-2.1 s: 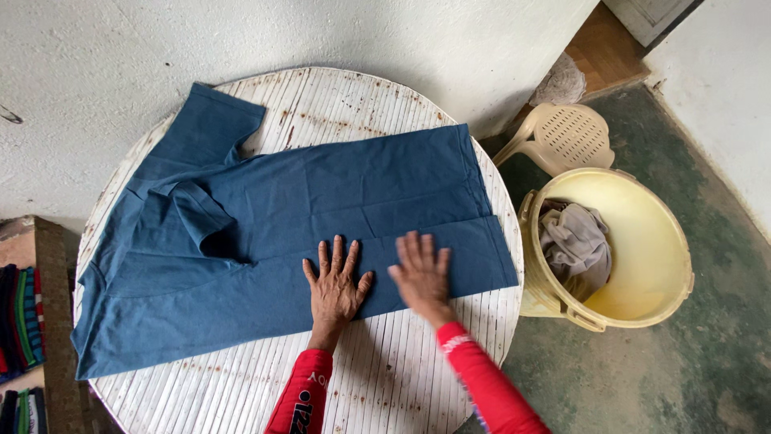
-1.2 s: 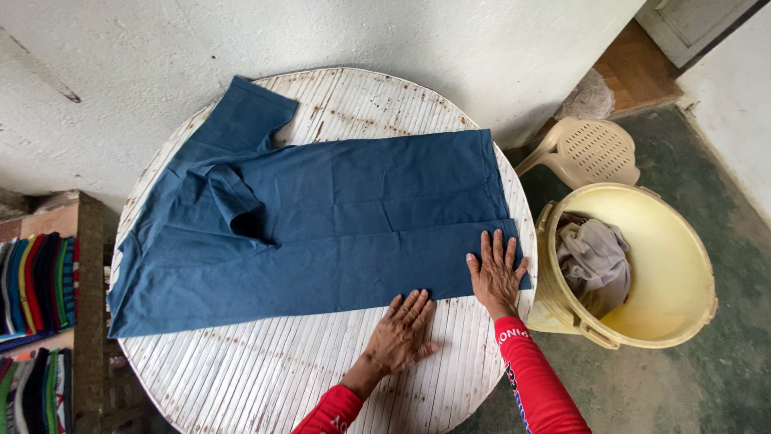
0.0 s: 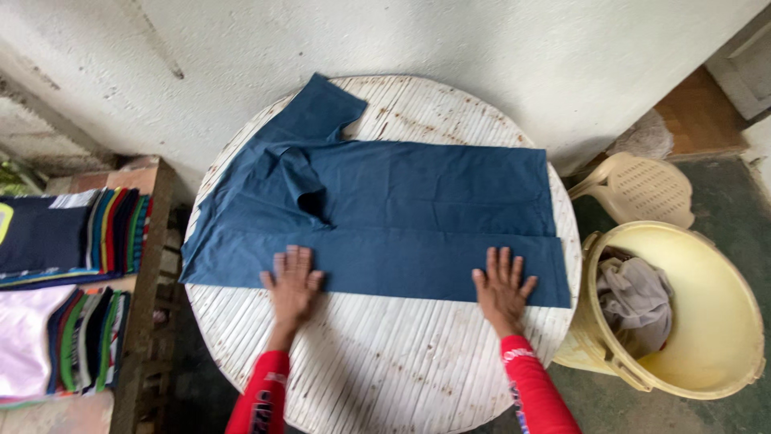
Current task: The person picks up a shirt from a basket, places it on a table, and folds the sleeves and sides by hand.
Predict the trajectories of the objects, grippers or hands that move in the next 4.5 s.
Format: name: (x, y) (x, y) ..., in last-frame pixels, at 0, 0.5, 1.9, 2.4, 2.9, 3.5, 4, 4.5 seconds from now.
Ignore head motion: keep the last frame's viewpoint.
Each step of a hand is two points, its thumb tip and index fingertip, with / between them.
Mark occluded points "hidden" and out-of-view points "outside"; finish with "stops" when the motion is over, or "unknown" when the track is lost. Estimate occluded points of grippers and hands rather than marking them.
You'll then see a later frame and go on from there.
dark blue t-shirt: (367, 217) (367, 220) (381, 245) (382, 258) (383, 259) (382, 264) (365, 256) (373, 254)
left hand: (320, 273)/(304, 249) (263, 278)/(228, 255) (195, 317)/(196, 322) (218, 329)/(196, 317) (316, 304)/(293, 275) (307, 285)/(302, 259) (307, 280)/(297, 252) (310, 278)/(285, 250)
right hand: (476, 272)/(494, 249) (499, 294)/(514, 269) (559, 318)/(579, 321) (542, 313)/(560, 309) (372, 309)/(379, 279) (337, 240)/(362, 226) (330, 219)/(329, 194) (295, 234)/(297, 207)

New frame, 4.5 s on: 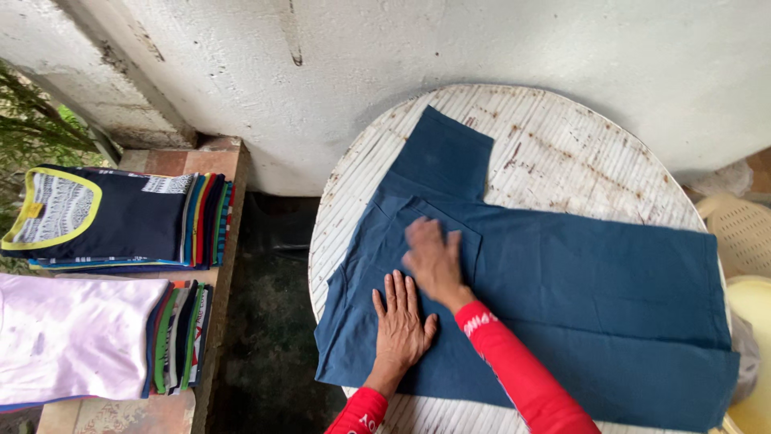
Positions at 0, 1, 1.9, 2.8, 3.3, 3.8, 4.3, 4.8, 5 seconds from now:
dark blue t-shirt: (512, 299) (510, 297) (514, 303) (513, 307) (513, 315) stops
left hand: (435, 316)/(407, 278) (435, 313)/(408, 276) (392, 302)/(362, 273) (390, 305)/(364, 284) (355, 313)/(356, 296) (350, 343)/(345, 307) (358, 347)/(349, 319) (356, 354)/(349, 329) (363, 345)/(364, 325)
right hand: (408, 256)/(413, 226) (431, 234)/(438, 204) (432, 260)/(453, 231) (426, 323)/(419, 307) (431, 356)/(427, 346) (435, 362)/(430, 354) (438, 367)/(434, 358) (439, 375)/(435, 366) (429, 358)/(429, 348)

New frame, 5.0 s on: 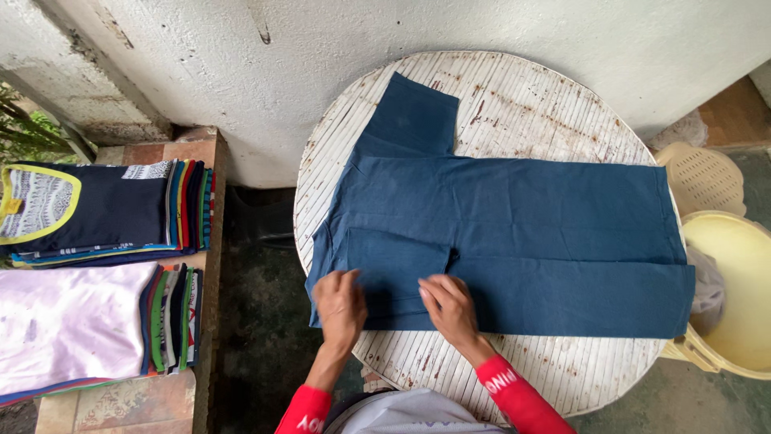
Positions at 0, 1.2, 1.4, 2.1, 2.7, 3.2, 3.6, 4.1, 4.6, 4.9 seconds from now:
dark blue t-shirt: (489, 244) (486, 244) (486, 244) (488, 240) (491, 241) (484, 237) (482, 234) (487, 228) stops
left hand: (357, 290)/(357, 271) (393, 258)/(371, 232) (394, 253)/(371, 229) (391, 213)/(368, 189) (392, 215)/(369, 190) (398, 185)/(393, 167) (451, 155)/(449, 151) (455, 149)/(451, 148) (466, 153)/(467, 151) (466, 148)/(464, 148)
right hand: (419, 292)/(419, 284) (400, 261)/(416, 234) (401, 263)/(422, 234) (402, 259)/(417, 230) (455, 198)/(473, 178) (467, 190)/(477, 167) (471, 185)/(478, 168) (473, 184)/(481, 159) (474, 184)/(484, 159) (474, 183)/(487, 156)

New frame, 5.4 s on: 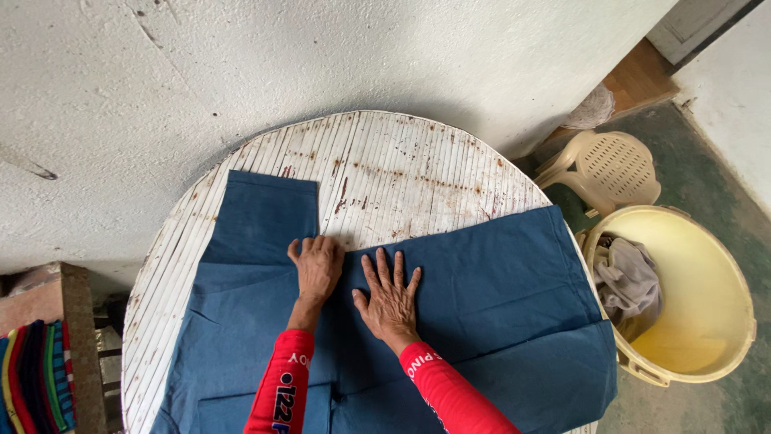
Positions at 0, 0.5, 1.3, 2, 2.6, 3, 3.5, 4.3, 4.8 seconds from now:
dark blue t-shirt: (378, 345) (377, 342) (378, 342) (374, 343) (378, 354) (375, 358) (386, 355) (384, 358) (398, 408)
left hand: (343, 248)/(337, 248) (342, 249)/(332, 247) (341, 250)/(329, 241) (326, 288)/(305, 257) (320, 290)/(299, 260) (230, 316)/(200, 290) (233, 272)/(194, 254) (194, 273)/(199, 272) (181, 366)/(184, 361)
right hand: (355, 292)/(366, 255) (417, 269)/(425, 239) (503, 236)/(522, 211) (504, 235)/(524, 210) (335, 308)/(337, 272) (336, 312)/(338, 278) (423, 268)/(407, 236) (509, 255)/(504, 245) (566, 305)/(552, 297)

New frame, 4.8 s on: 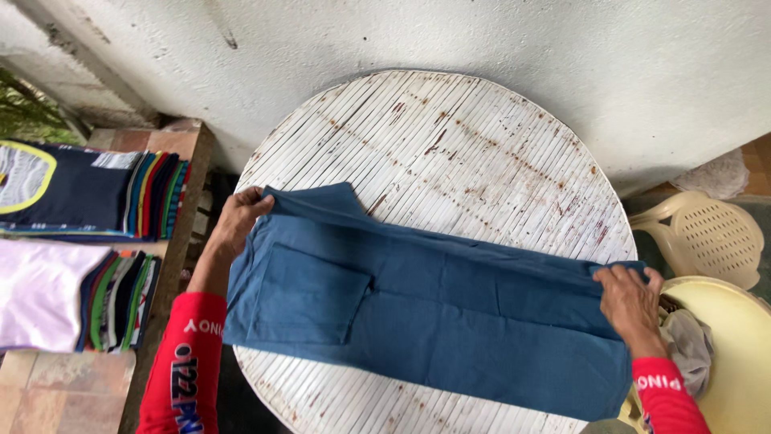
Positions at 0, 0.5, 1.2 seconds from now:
left hand: (272, 201)/(275, 200) (277, 251)/(270, 250) (276, 284)/(259, 276)
right hand: (608, 290)/(597, 278) (600, 310)/(591, 301) (602, 343)/(598, 319)

